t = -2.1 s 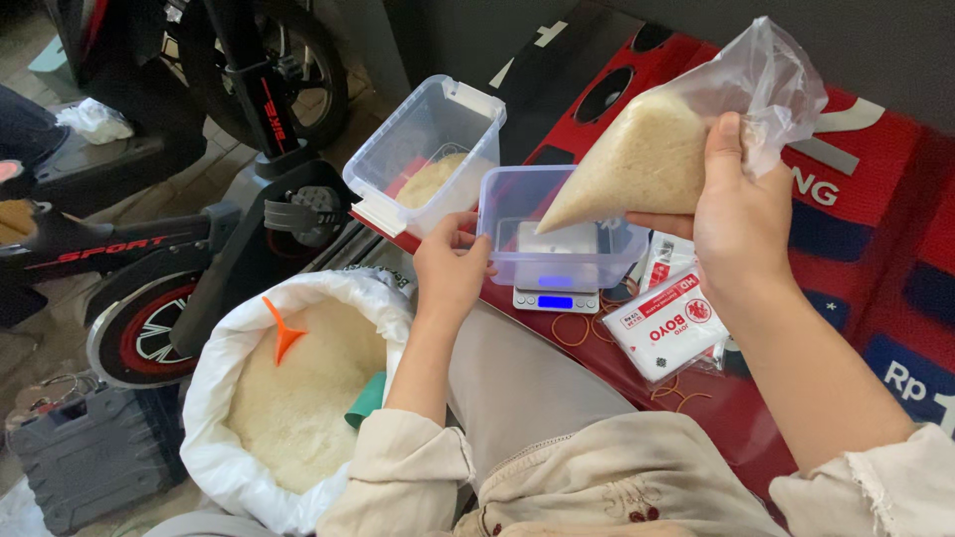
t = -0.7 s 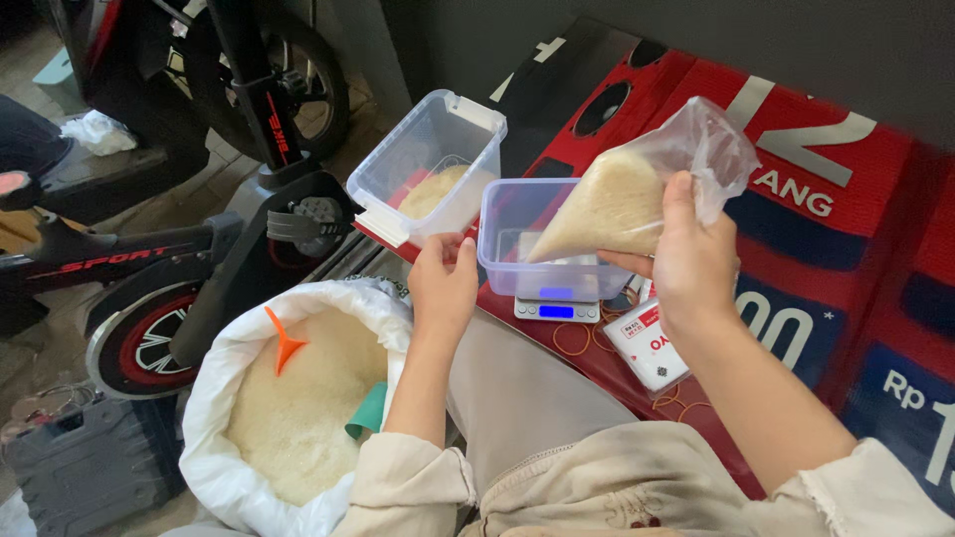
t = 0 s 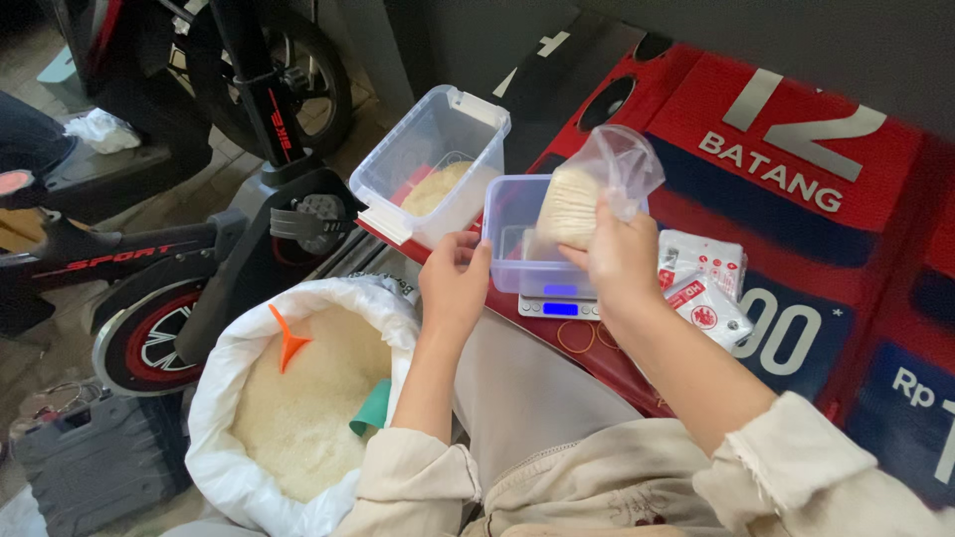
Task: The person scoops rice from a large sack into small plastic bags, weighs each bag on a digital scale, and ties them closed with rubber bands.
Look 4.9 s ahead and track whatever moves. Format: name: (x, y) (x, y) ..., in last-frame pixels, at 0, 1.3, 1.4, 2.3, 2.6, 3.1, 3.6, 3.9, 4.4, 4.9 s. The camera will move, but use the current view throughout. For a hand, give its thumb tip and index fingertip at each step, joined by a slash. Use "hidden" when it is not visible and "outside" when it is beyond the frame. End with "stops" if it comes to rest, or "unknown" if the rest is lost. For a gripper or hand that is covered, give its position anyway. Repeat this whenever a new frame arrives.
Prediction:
left hand: (485, 245)/(476, 240) (553, 190)/(571, 184) (552, 181)/(566, 175) (554, 184)/(566, 176) (553, 184)/(567, 170) (553, 185)/(566, 171) (555, 211)/(572, 188) (569, 211)/(547, 159) (527, 175)/(504, 169) (562, 191)/(516, 161)
right hand: (605, 191)/(584, 197) (605, 242)/(599, 182) (604, 239)/(598, 176) (598, 241)/(600, 181) (598, 242)/(601, 180) (596, 240)/(594, 182) (599, 248)/(587, 217) (614, 229)/(608, 186) (649, 182)/(656, 178) (622, 200)/(662, 178)

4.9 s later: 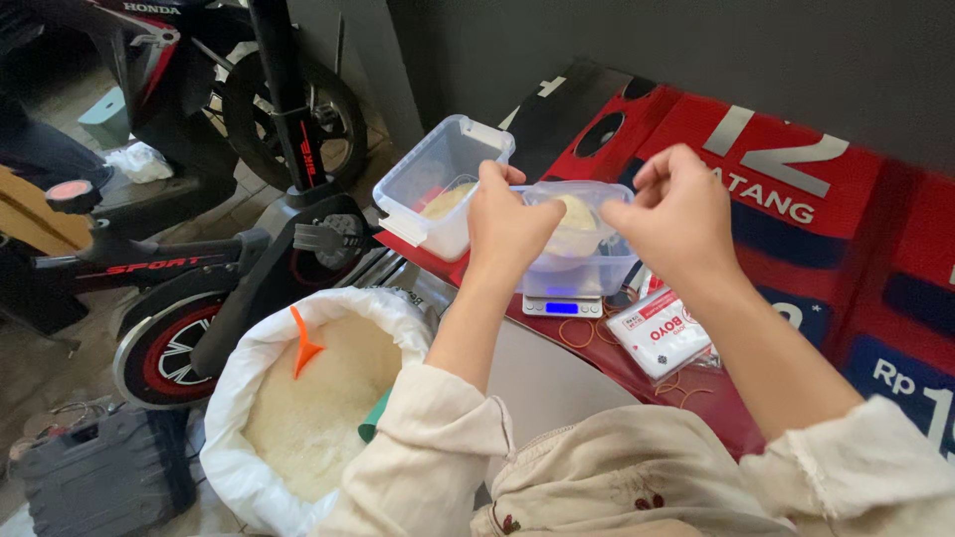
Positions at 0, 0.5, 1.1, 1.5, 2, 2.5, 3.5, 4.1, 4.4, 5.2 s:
small clear plastic bag of rice: (575, 227) (553, 235) (559, 239) stops
orange plastic scoop: (304, 345) (304, 345) (304, 345) (294, 336) (325, 341) (337, 391) (312, 368) (311, 357) (341, 326) (575, 227)
left hand: (555, 205)/(514, 179) (516, 170)/(494, 174) (287, 385)/(287, 392) (296, 394)/(297, 399) (303, 393)/(301, 398) (289, 402)/(290, 407) (260, 410)/(264, 414) (251, 405)/(257, 407) (284, 360)/(294, 363) (478, 207)/(481, 212)
right hand: (607, 212)/(641, 193) (544, 164)/(568, 166) (331, 378)/(322, 367) (321, 339)/(317, 328) (361, 342)/(361, 339) (356, 383)/(369, 388) (355, 369)/(363, 379) (355, 355)/(369, 363) (395, 326)/(413, 332) (653, 242)/(668, 278)

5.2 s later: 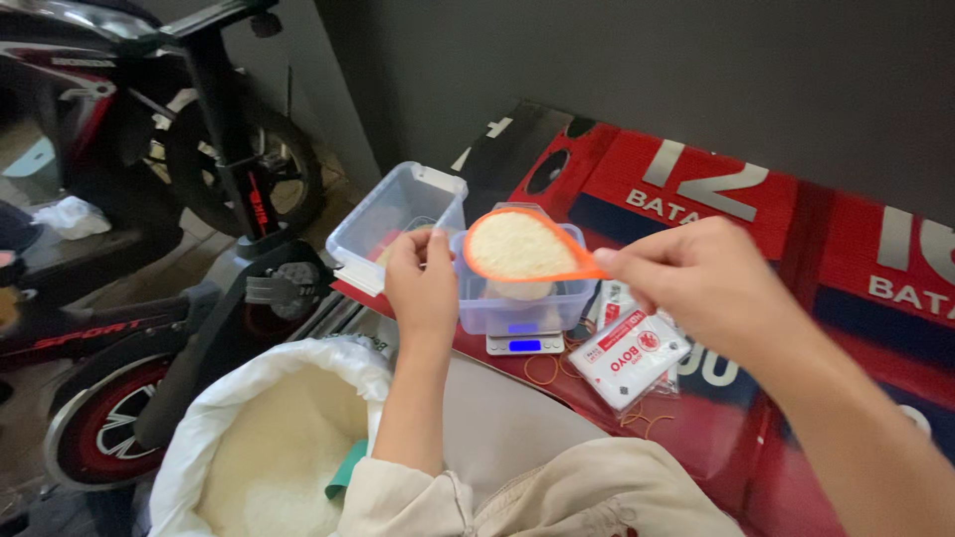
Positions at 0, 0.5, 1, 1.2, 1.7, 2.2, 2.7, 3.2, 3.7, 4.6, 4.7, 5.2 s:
small clear plastic bag of rice: (519, 283) (519, 283) (524, 268) (523, 268) stops
orange plastic scoop: (527, 249) (566, 239) (553, 246) (553, 243) (537, 238) (540, 237) (543, 238) (545, 235) (563, 235) (573, 228) stops
left hand: (438, 234)/(443, 239) (495, 222)/(480, 235) (496, 227)/(493, 239) (495, 231)/(494, 244) (494, 227)/(494, 236) (496, 224)/(496, 235) (495, 222)/(493, 232) (481, 221)/(488, 237) (468, 245)/(479, 260) stops
right hand: (598, 258)/(616, 290) (635, 244)/(671, 296) (612, 244)/(653, 294) (611, 241)/(649, 290) (585, 233)/(612, 251) (596, 231)/(622, 255) (600, 232)/(630, 259) (615, 234)/(649, 271) (637, 241)/(660, 283) (652, 244)/(669, 273) (652, 243)/(671, 275) (652, 242)/(689, 295)

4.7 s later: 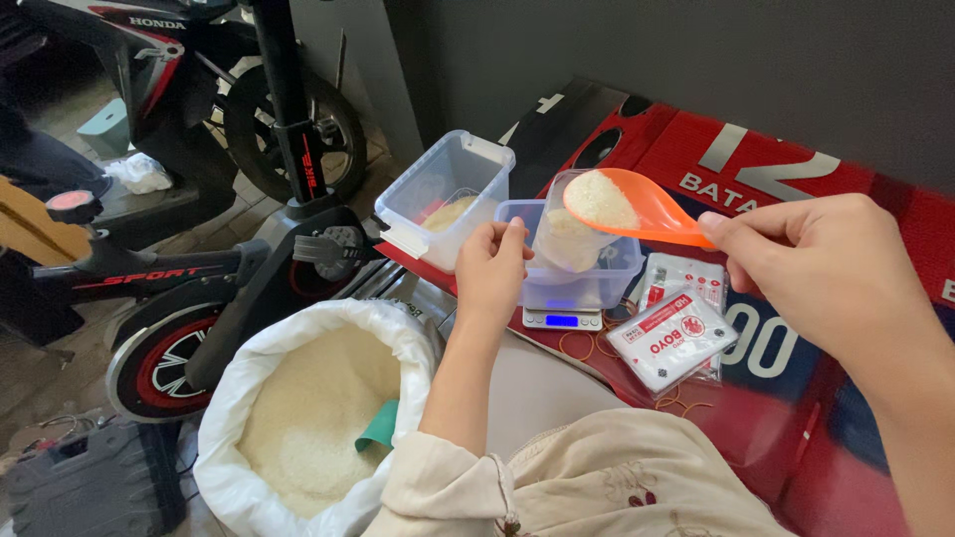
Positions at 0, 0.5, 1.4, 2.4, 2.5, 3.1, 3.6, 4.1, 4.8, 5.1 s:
orange plastic scoop: (628, 207) (629, 209) (596, 214) (614, 215) (617, 214) (628, 214) (597, 204) (360, 321) (351, 304) (516, 249)
left hand: (519, 220)/(526, 236) (519, 220)/(524, 236) (502, 215)/(510, 228) (503, 221)/(507, 235) (506, 222)/(512, 234) (518, 235)/(521, 246) (490, 245)/(494, 255) (291, 343)/(304, 351) (309, 340)/(321, 348) (424, 278)/(430, 283)
right hand: (712, 225)/(728, 260) (711, 225)/(746, 281) (656, 213)/(678, 234) (689, 233)/(701, 269) (689, 234)/(700, 266) (709, 242)/(726, 292) (685, 228)/(699, 275) (403, 319)/(419, 336) (399, 318)/(409, 313) (581, 299)/(581, 290)

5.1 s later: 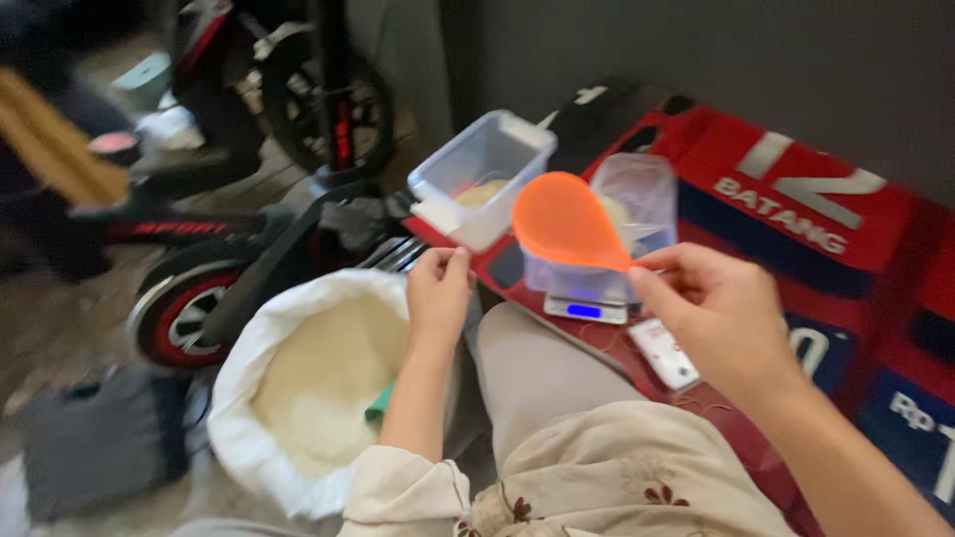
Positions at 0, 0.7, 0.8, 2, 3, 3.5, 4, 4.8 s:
orange plastic scoop: (570, 225) (653, 202) (636, 208) (653, 212) (698, 193) (697, 188) (695, 187) (438, 287)
left hand: (462, 252)/(467, 259) (572, 242)/(576, 220) (574, 243)/(579, 216) (564, 248)/(561, 235) (515, 254)/(517, 247) (517, 256)/(519, 247) (519, 254)/(519, 245) (364, 324)/(364, 318)
right hand: (633, 279)/(631, 271) (692, 233)/(707, 240) (678, 236)/(686, 239) (743, 250)/(740, 272) (780, 236)/(781, 236) (773, 231)/(780, 232) (757, 225)/(766, 223) (487, 297)/(495, 312)

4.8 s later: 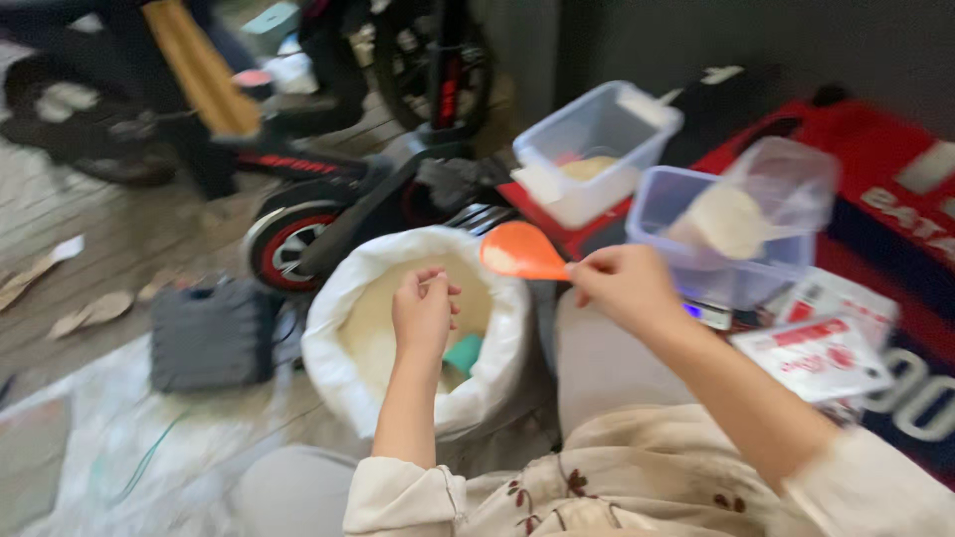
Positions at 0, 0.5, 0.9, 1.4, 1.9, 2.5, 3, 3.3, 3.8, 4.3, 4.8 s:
small clear plastic bag of rice: (734, 215) (734, 215) (734, 215) (741, 231) (918, 146) outside outside outside outside outside outside
orange plastic scoop: (524, 252) (453, 322) stops
white and red BOYO packet of plastic bags: (807, 359) (807, 359) (807, 359) (807, 359) (807, 359) (807, 359) (807, 359) (807, 359) (807, 359) (807, 359) (827, 366)
left hand: (442, 276)/(442, 271) (430, 295)/(432, 289) (634, 239)/(604, 197) (741, 207)/(738, 208) (942, 75)/(923, 90) outside (918, 243)/(895, 206) (913, 252)/(893, 214) (927, 254)/(913, 218) (867, 290)/(865, 275) (786, 361)/(781, 338)
right hand: (572, 270)/(576, 288) (479, 291)/(478, 282) (689, 277)/(674, 282) (798, 270)/(784, 261) (816, 222)/(868, 149) (906, 265)/outside (949, 172)/outside (949, 168)/outside (927, 174)/outside (863, 255)/(931, 243) (794, 408)/(865, 372)

